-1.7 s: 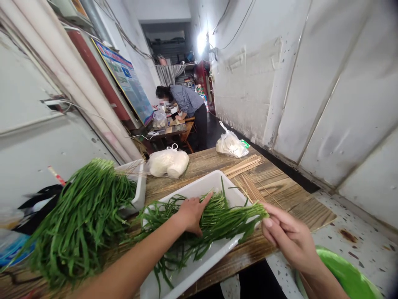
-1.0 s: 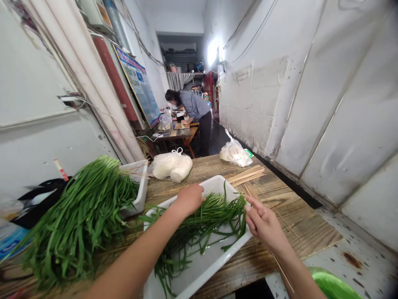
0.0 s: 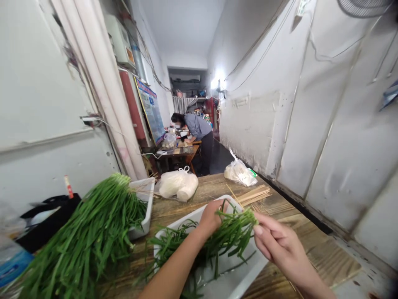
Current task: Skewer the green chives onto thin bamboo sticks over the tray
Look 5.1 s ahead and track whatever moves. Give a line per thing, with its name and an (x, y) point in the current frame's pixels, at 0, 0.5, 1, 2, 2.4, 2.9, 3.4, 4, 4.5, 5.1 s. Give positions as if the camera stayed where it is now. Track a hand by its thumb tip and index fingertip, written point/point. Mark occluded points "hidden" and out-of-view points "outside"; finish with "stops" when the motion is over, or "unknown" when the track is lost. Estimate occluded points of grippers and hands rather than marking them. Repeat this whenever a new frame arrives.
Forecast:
thin bamboo skewer: (264, 228) (270, 242) (269, 243) (257, 238) (260, 241) (259, 242) (259, 246) (259, 244) stops
fanned bunch of green chives: (233, 231) (229, 240) (234, 249) (235, 245) stops
left hand: (229, 204)/(232, 211) (215, 260)/(212, 276) (209, 257)/(210, 258) (227, 226)/(228, 228) (225, 215)/(228, 216) (235, 211)/(234, 208) (234, 209)/(232, 208) (233, 210)/(232, 209) (232, 208)/(231, 206) (233, 210)/(234, 209)
right hand: (255, 224)/(241, 210) (258, 227)/(248, 225) (261, 238)/(251, 228) (246, 229)/(240, 224) (252, 236)/(246, 232) (252, 237)/(246, 241) (252, 237)/(249, 245) (251, 238)/(250, 247) (251, 237)/(250, 245) (251, 237)/(247, 244)

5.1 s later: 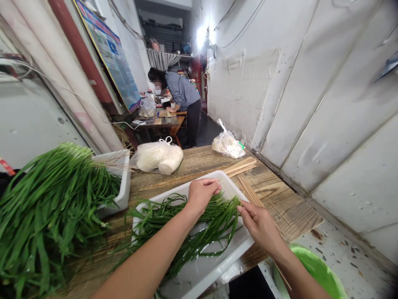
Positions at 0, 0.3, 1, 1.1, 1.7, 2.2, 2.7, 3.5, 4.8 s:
thin bamboo skewer: (246, 213) (246, 212) (248, 211) (248, 211) (256, 223) (253, 216) (253, 217) (253, 216) (269, 237)
fanned bunch of green chives: (219, 216) (219, 216) (220, 215) (220, 215) (224, 222) (222, 217) (222, 216) (222, 216) (233, 229)
left hand: (222, 183)/(222, 182) (221, 183)/(222, 181) (222, 183)/(221, 179) (223, 185)/(224, 181) (218, 194)/(218, 195) (223, 185)/(224, 186) (224, 184)/(222, 180) (223, 182)/(222, 179) (219, 197)/(218, 200)
right hand: (239, 208)/(235, 214) (239, 207)/(235, 214) (240, 206)/(241, 218) (240, 205)/(239, 216) (246, 220)/(239, 206) (243, 208)/(235, 204) (242, 208)/(236, 210) (242, 208)/(234, 207) (259, 233)/(251, 214)

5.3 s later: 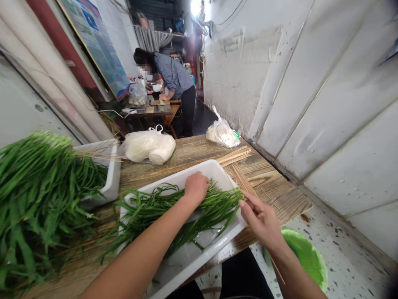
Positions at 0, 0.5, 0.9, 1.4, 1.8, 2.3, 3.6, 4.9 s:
thin bamboo skewer: (253, 218) (253, 215) (253, 215) (253, 215) (252, 215) (251, 211) stops
left hand: (209, 185)/(206, 186) (212, 181)/(214, 185) (212, 177)/(212, 173) (199, 179)/(198, 181) (199, 186)/(201, 188) (213, 175)/(215, 171) (218, 172)/(219, 170) (227, 184)/(230, 181)
right hand: (240, 202)/(235, 191) (238, 199)/(234, 190) (237, 198)/(233, 191) (238, 198)/(233, 190) (238, 198)/(232, 189) (237, 198)/(229, 192) (238, 199)/(226, 195) (238, 197)/(230, 192)

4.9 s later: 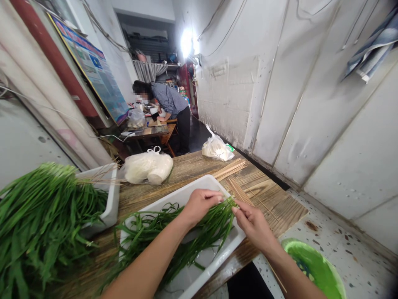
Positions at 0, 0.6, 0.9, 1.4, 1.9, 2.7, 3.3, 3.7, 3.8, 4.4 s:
thin bamboo skewer: (246, 219) (250, 222) (249, 221) (252, 223) (250, 224) (252, 224) (249, 224) stops
small pile of loose green chives: (159, 224) (159, 224) (173, 224) (171, 228) (171, 223) (167, 224) (163, 225) stops
left hand: (222, 197)/(225, 194) (196, 190)/(202, 187) (202, 208)/(196, 205) (200, 231)/(199, 210) (197, 220)/(200, 195) unknown
right hand: (233, 209)/(226, 205) (238, 211)/(233, 200) (237, 213)/(232, 201) (239, 214)/(232, 203) (239, 214)/(232, 202) (237, 212)/(231, 200) (234, 210)/(225, 200) stops

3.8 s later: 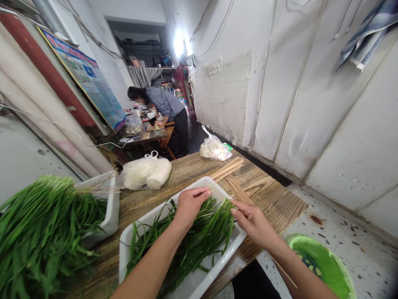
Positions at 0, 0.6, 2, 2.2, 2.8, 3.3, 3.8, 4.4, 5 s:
left hand: (213, 193)/(212, 188) (212, 191)/(211, 187) (209, 226)/(204, 225) (207, 219)/(205, 221) (210, 191)/(211, 189) (212, 191)/(213, 188) (212, 192)/(212, 187) (220, 204)/(225, 200) (198, 200)/(199, 202)
right hand: (231, 211)/(222, 203) (230, 211)/(222, 202) (234, 216)/(228, 202) (234, 215)/(228, 202) (233, 213)/(227, 200) (232, 212)/(226, 199) (232, 212)/(226, 200) (234, 212)/(229, 197) (236, 217)/(230, 203)

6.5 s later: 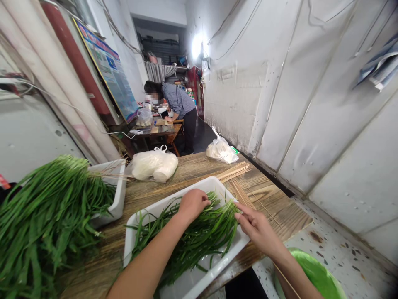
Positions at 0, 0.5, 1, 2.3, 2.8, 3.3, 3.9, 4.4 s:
left hand: (210, 201)/(208, 203) (211, 192)/(213, 189) (219, 193)/(218, 191) stops

